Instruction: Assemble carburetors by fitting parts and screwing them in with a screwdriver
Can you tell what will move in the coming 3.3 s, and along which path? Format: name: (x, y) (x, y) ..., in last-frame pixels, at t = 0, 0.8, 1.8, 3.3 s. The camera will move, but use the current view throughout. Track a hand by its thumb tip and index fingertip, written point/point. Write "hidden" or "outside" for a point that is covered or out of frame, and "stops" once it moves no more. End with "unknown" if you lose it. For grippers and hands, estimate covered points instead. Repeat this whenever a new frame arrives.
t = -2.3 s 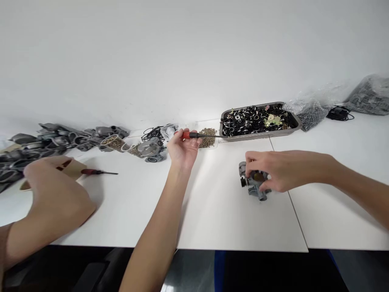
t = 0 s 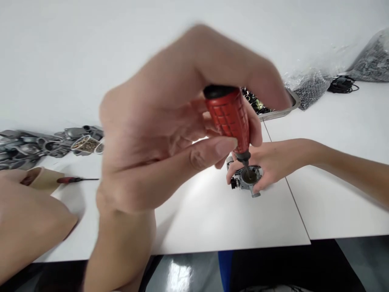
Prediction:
red-handled screwdriver: (234, 128) hidden hidden (240, 136)
grey metal carburetor with brass plate: (248, 177) (248, 178) (250, 178) (254, 183)
right hand: (254, 196)/(230, 183) (248, 178)/(232, 180) (249, 174)/(234, 178) (251, 178)/(239, 176)

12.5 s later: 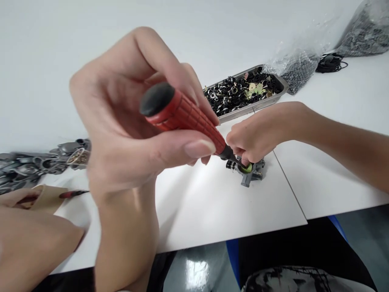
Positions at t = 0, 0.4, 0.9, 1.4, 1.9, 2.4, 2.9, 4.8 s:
right hand: (250, 159)/(256, 150) (249, 158)/(256, 149) (250, 158)/(256, 152) (252, 156)/(253, 149) (249, 157)/(254, 149) (251, 156)/(253, 154) (247, 155)/(248, 154) (246, 154)/(243, 155)

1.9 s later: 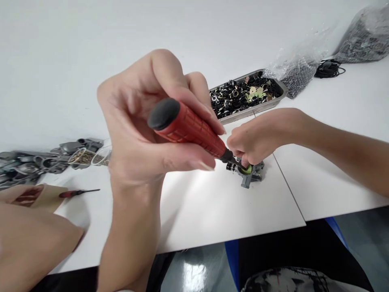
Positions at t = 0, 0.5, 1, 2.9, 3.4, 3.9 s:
red-handled screwdriver: (194, 133) (196, 131) (197, 130) (212, 134) (210, 134) (208, 133)
left hand: (228, 167)/(196, 126) (217, 173)/(228, 120) unknown
right hand: (249, 159)/(254, 151) (251, 158)/(253, 156) (247, 157)/(248, 156) (246, 156)/(243, 156) unknown

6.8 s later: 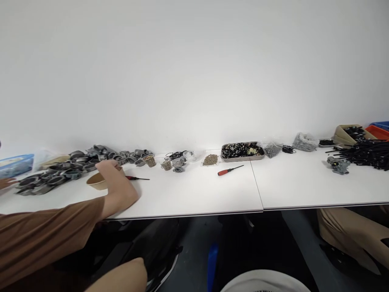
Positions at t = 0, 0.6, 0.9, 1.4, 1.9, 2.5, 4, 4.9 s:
grey metal carburetor: (178, 164) (178, 164) (183, 163) (192, 160) (243, 166) (241, 173) stops

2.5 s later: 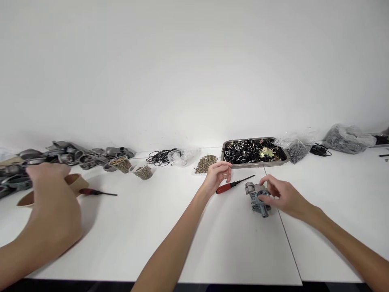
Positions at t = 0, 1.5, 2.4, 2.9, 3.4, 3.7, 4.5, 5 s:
brass shaft with black lever: hidden hidden hidden (241, 141) (223, 151) (221, 156) (239, 200) (239, 197)
left hand: (231, 166)/(231, 166) (232, 172)/(233, 173) (232, 173)/(233, 173) (233, 172)/(234, 173) (225, 156)/(222, 153) (223, 156)/(220, 157) (234, 200)/(238, 197) (234, 198)/(236, 195)
right hand: (257, 194)/(261, 188) (240, 136)/(238, 135) (237, 145)/(233, 144) (240, 145)/(236, 137) (227, 153)/(220, 148) (223, 158)/(214, 157) (252, 181)/(246, 183) (254, 181)/(247, 184)

